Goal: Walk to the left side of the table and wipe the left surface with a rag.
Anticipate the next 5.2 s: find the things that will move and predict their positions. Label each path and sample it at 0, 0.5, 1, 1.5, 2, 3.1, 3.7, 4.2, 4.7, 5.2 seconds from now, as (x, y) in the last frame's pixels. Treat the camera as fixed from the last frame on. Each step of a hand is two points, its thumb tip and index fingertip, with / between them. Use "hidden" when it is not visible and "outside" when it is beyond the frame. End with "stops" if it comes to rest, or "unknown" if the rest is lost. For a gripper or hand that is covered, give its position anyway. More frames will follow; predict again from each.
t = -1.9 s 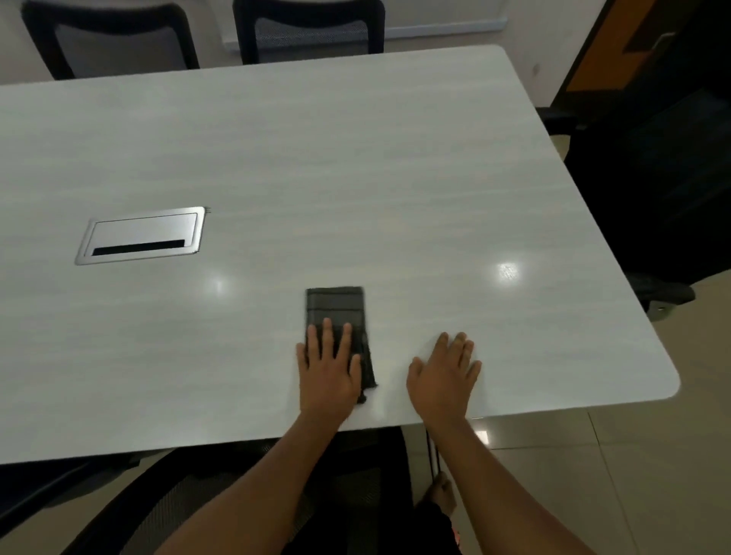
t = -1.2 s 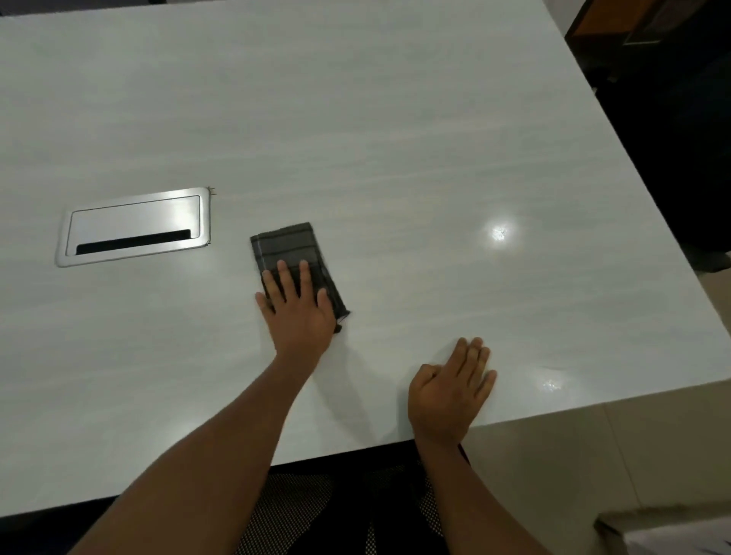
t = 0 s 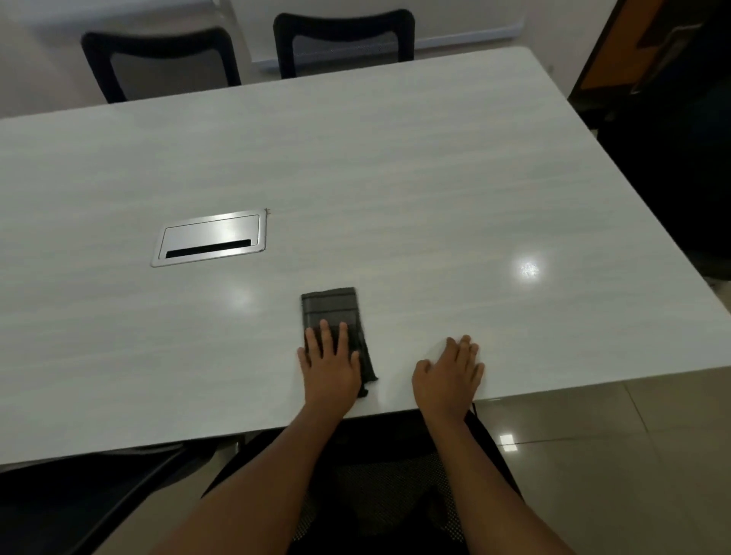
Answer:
dark gray folded rag: (336, 336) (317, 335) (262, 261) (271, 360) (253, 361) (219, 331) (180, 384) (147, 370) (138, 280) (121, 391)
left hand: (354, 351)/(339, 325) (316, 359)/(320, 329) (276, 275)/(266, 257) (266, 387)/(273, 353) (247, 387)/(256, 354) (224, 352)/(228, 323) (177, 415)/(187, 377) (131, 401)/(150, 367) (155, 292)/(145, 274) (108, 426)/(123, 389)
right hand: (431, 364)/(454, 339) (372, 365)/(398, 346) (373, 364)/(400, 345) (371, 366)/(396, 349) (355, 369)/(383, 349) (293, 377)/(318, 360) (243, 388)/(271, 361) (214, 390)/(243, 368) (217, 384)/(245, 365) (208, 388)/(238, 370)

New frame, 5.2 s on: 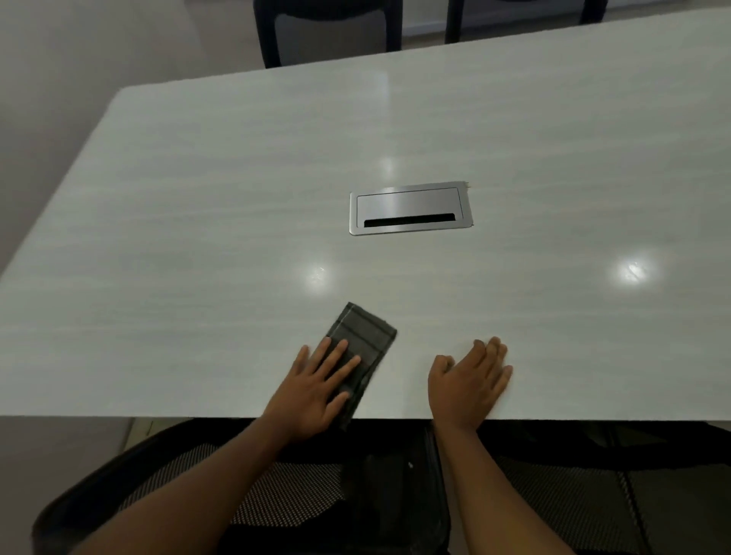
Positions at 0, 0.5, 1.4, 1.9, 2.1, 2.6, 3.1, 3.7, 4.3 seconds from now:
dark gray folded rag: (352, 359) (327, 354) (275, 231) (287, 346) (267, 361) (251, 358) (216, 263) (222, 343) (187, 354)
left hand: (344, 393)/(353, 357) (320, 387)/(328, 351) (290, 246)/(281, 228) (289, 372)/(293, 338) (258, 390)/(271, 356) (236, 388)/(253, 355) (216, 281)/(224, 260) (220, 367)/(229, 335) (190, 377)/(201, 345)
right hand: (450, 368)/(474, 351) (400, 356)/(434, 338) (366, 364)/(396, 348) (364, 362)/(394, 348) (362, 362)/(391, 349) (297, 364)/(325, 348) (300, 363)/(327, 348) (293, 364)/(322, 351) (250, 378)/(282, 355)

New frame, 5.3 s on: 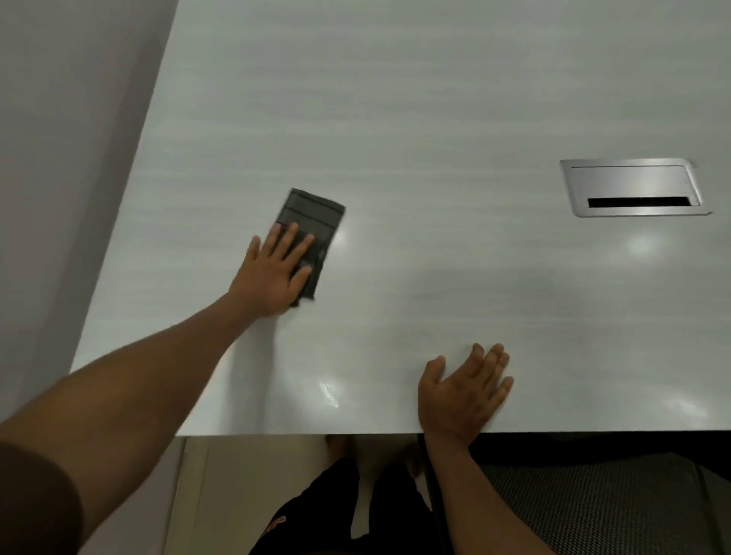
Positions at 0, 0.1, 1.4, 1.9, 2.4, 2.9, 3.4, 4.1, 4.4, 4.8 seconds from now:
dark gray folded rag: (302, 244) (296, 227) (256, 329) (249, 232) (253, 359) (218, 390) (126, 363) (160, 227) (148, 219) (161, 228)
left hand: (305, 268)/(304, 237) (314, 247)/(300, 219) (276, 353)/(266, 318) (262, 252)/(260, 224) (245, 398)/(258, 360) (211, 429)/(223, 385) (122, 393)/(131, 352) (172, 250)/(177, 224) (158, 238)/(161, 215) (169, 250)/(169, 223)
right hand: (445, 363)/(480, 350) (445, 363)/(480, 351) (315, 372)/(368, 335) (307, 374)/(366, 333) (307, 378)/(348, 342) (287, 396)/(321, 357) (225, 391)/(257, 345) (232, 351)/(264, 313) (266, 310)/(290, 272) (301, 268)/(317, 237)

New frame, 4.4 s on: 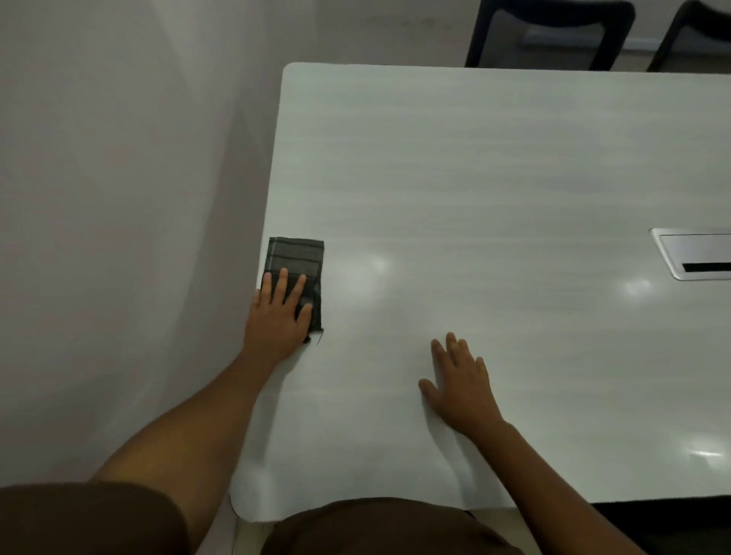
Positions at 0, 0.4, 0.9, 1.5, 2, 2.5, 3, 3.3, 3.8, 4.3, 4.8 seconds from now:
dark gray folded rag: (292, 286) (307, 295) (452, 230) (332, 356) (384, 225) (512, 241) (460, 358) (486, 389) (502, 342) (466, 311) (646, 258)
left hand: (307, 306)/(298, 281) (318, 317)/(310, 289) (463, 250)/(454, 231) (357, 378)/(333, 352) (402, 242)/(382, 226) (521, 263)/(508, 242) (486, 384)/(464, 354) (497, 427)/(483, 389) (533, 366)/(502, 336) (493, 325)/(458, 307) (663, 280)/(644, 257)
right hand: (422, 376)/(437, 337) (456, 334)/(454, 301) (463, 335)/(459, 306) (465, 335)/(462, 305) (573, 316)/(585, 300) (574, 319)/(586, 301) (576, 351)/(580, 330) (592, 425)/(597, 390) (607, 436)/(593, 397) (694, 363)/(695, 338) (692, 359)/(697, 335)

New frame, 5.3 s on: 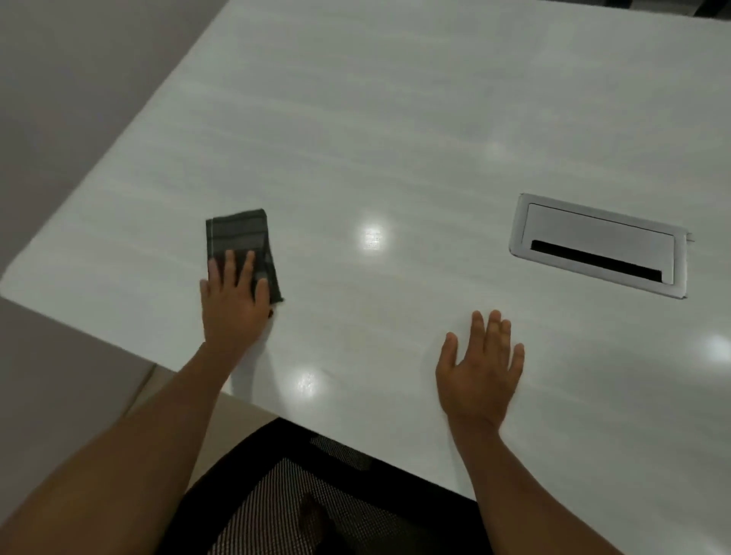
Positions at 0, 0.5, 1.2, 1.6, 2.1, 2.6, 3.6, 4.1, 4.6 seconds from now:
dark gray folded rag: (242, 260) (384, 363) (417, 228) (515, 250) (520, 239) (522, 207) (672, 255) (699, 284) (598, 343)
left hand: (262, 282)/(249, 259) (400, 399)/(388, 356) (435, 256)/(420, 225) (525, 280)/(517, 249) (530, 264)/(524, 233) (532, 229)/(528, 200) (695, 283)/(673, 247) (724, 314)/(692, 276) (611, 382)/(596, 341)
right hand: (459, 339)/(486, 319) (526, 360)/(534, 335) (627, 374)/(651, 356) (628, 374)/(653, 358) (627, 374)/(651, 357) (625, 372)/(648, 356) outside outside outside

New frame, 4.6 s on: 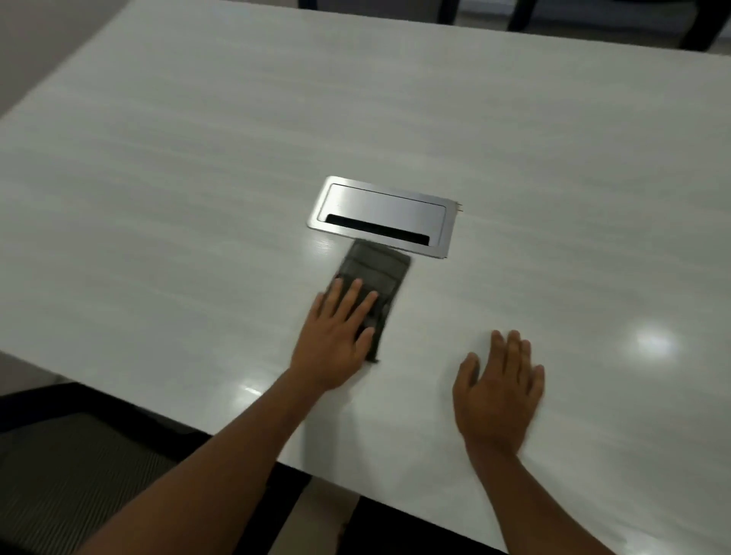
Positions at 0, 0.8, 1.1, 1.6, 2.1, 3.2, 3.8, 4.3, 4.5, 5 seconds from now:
dark gray folded rag: (363, 299) (410, 431) (460, 441) (444, 321) (665, 240) (600, 471) (643, 234) outside outside outside
left hand: (368, 331)/(368, 298) (446, 455)/(410, 419) (490, 471)/(456, 430) (476, 342)/(443, 313) (685, 272)/(658, 248) (655, 495)/(584, 463) (671, 261)/(640, 235) outside outside outside
right hand: (481, 359)/(506, 340) (544, 424)/(527, 386) (668, 441)/(636, 399) (713, 368)/(719, 335) (711, 362)/(718, 330) outside outside outside outside outside

